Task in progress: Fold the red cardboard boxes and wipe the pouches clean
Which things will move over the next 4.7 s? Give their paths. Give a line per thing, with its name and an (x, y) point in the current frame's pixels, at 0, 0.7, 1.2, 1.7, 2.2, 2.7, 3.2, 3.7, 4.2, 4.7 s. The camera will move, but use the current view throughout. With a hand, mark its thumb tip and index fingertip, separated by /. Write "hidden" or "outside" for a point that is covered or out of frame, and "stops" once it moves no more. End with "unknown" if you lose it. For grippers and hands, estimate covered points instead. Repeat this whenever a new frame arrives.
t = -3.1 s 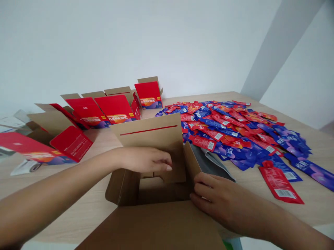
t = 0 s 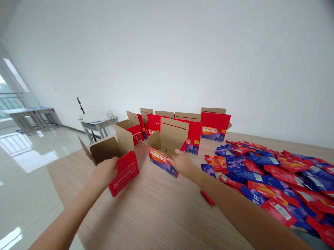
red cardboard box: (166, 151) (154, 139) (157, 138) stops
red cardboard box: (112, 161) (122, 152) (130, 145) stops
gray cleaning cloth: (308, 242) (308, 242) (308, 242) outside outside outside outside outside outside outside
red pouch: hidden hidden hidden hidden hidden hidden (225, 175) (240, 208) (248, 219) (257, 232)
left hand: (116, 164)/(119, 163) (133, 154)/(135, 154) (169, 162)/(169, 152) (257, 210)/(239, 181) (239, 190)/(240, 185) (239, 189)/(231, 174) (224, 177)/(222, 172) (231, 201)/(232, 203) outside/(260, 249) (252, 241)/(253, 233)
right hand: (168, 160)/(172, 162) (166, 146)/(164, 139) (264, 244)/(245, 227) outside/(300, 241) outside/(318, 225) outside (289, 240)/(287, 223) outside outside/(250, 235) (317, 237)/(301, 220)

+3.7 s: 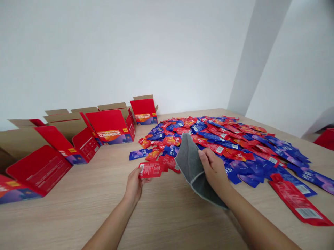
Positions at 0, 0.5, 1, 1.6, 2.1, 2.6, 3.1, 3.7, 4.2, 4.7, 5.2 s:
gray cleaning cloth: (197, 172) (175, 200) (198, 179) (184, 200) (183, 193) (197, 183) (180, 187) (172, 197) (194, 168) (177, 191) (190, 170)
red pouch: (150, 170) (152, 174) (153, 178) (158, 196) (160, 188) (161, 180) (152, 198) (154, 188) (156, 179) (161, 184) (167, 189)
left hand: (143, 169)/(145, 170) (159, 198)/(163, 190) (154, 188)/(159, 182) (157, 199)/(165, 194) (155, 195)/(164, 189) (157, 187)/(158, 191) (161, 190)/(161, 191) (155, 190)/(160, 197) (148, 193)/(153, 190) (160, 193)/(164, 186) (168, 204)/(168, 195)
right hand: (198, 153)/(199, 162) (156, 207)/(152, 185) (190, 162)/(187, 157) (168, 194)/(162, 181) (167, 192)/(162, 180) (185, 165)/(182, 161) (163, 194)/(158, 181) (162, 199)/(155, 185) (193, 157)/(187, 155) (168, 193)/(161, 180) (188, 163)/(183, 157)

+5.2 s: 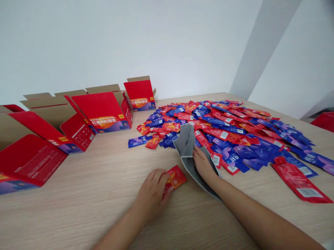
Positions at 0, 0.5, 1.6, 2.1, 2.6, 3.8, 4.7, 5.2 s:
gray cleaning cloth: (193, 156) (179, 176) (186, 166) (177, 171) (188, 163) (183, 172) (189, 157) (192, 158)
red pouch: (173, 180) hidden (163, 177) (157, 182) hidden (65, 167) stops
blue pouch: (138, 142) (138, 142) (138, 142) (138, 142) (138, 142) hidden (167, 179) (164, 176)
left hand: (171, 189)/(170, 180) (162, 180)/(163, 176) (155, 182)/(163, 171) (162, 175)/(164, 181) unknown
right hand: (191, 149)/(185, 143) (169, 181)/(161, 169) (177, 166)/(169, 160) (173, 171)/(165, 162) (181, 162)/(174, 156) (176, 167)/(173, 164) (183, 157)/(178, 149) (180, 159)/(174, 152)

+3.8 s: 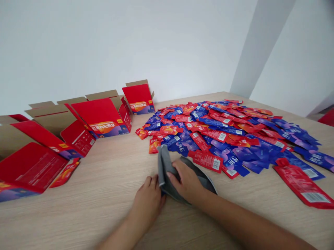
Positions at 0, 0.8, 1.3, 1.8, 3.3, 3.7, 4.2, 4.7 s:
gray cleaning cloth: (178, 177) (185, 161) (190, 161) (174, 169) (171, 188) (192, 170) (173, 194) (165, 181)
blue pouch: hidden (162, 184) (159, 181) (155, 192) hidden (157, 170) stops
left hand: (157, 190)/(160, 180) (156, 180)/(156, 187) (155, 179)/(154, 184) (153, 176)/(154, 183) (148, 176)/(144, 179) (161, 183)/(156, 191) (163, 196)/(166, 182) (156, 185)/(165, 173)
right hand: (171, 172)/(169, 168) (179, 162)/(175, 153) (177, 163)/(172, 155) (168, 178)/(160, 169) (163, 188)/(160, 183) (180, 159)/(185, 160) (171, 188)/(173, 186) (178, 184)/(161, 173)

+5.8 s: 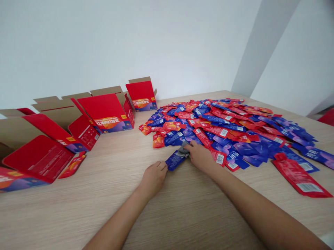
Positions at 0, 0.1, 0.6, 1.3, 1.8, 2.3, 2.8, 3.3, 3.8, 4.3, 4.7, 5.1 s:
gray cleaning cloth: (185, 149) (188, 151) (165, 166) (180, 154) (180, 153) (183, 153) (180, 151) (185, 153) (173, 161) (187, 148) (169, 169) (175, 155)
blue pouch: (174, 160) (169, 161) (169, 159) (96, 155) stops
red pouch: (159, 140) (159, 140) (159, 140) (159, 140) (157, 148) (179, 176) (173, 167) (173, 164) (167, 166) (170, 156) (178, 163) (171, 167)
left hand: (163, 172)/(167, 172) (160, 169)/(162, 174) (165, 173)/(163, 175) (145, 151)/(145, 149) (163, 155)/(157, 152) (172, 175)/(169, 159) (165, 164)/(163, 164) (164, 164)/(161, 160) (164, 164)/(161, 161) (165, 165)/(167, 169) (171, 171)/(167, 183) (169, 169)/(165, 179)
right hand: (190, 153)/(183, 150) (194, 149)/(187, 144) (174, 169)/(165, 162) (186, 157)/(180, 150) (186, 156)/(180, 149) (187, 151)/(183, 144) (184, 156)/(178, 145) (191, 158)/(184, 150) (183, 167)/(173, 158) (191, 148)/(186, 139) (176, 175)/(164, 165) (183, 161)/(173, 151)

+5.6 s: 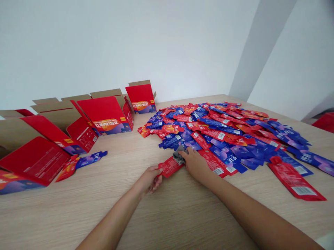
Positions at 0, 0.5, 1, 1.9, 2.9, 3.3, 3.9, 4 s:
gray cleaning cloth: (181, 154) (192, 142) (191, 143) (170, 162) (190, 148) (166, 166) (165, 169) (173, 159)
red pouch: (170, 166) (85, 157) stops
blue pouch: (170, 142) (170, 142) (170, 140) (169, 169) (169, 164) (164, 173) (171, 164) (166, 170)
left hand: (164, 169)/(162, 174) (155, 165)/(155, 161) (184, 152)/(177, 148) (167, 170)/(165, 170) (156, 172)/(161, 163) (163, 173)/(160, 165) (163, 175)/(160, 166) (162, 172)/(159, 164)
right hand: (187, 159)/(178, 152) (195, 144)/(191, 135) (197, 144)/(194, 135) (181, 163)/(172, 158) (191, 148)/(187, 140) (175, 171)/(167, 162) (174, 174)/(164, 166) (180, 166)/(172, 159)

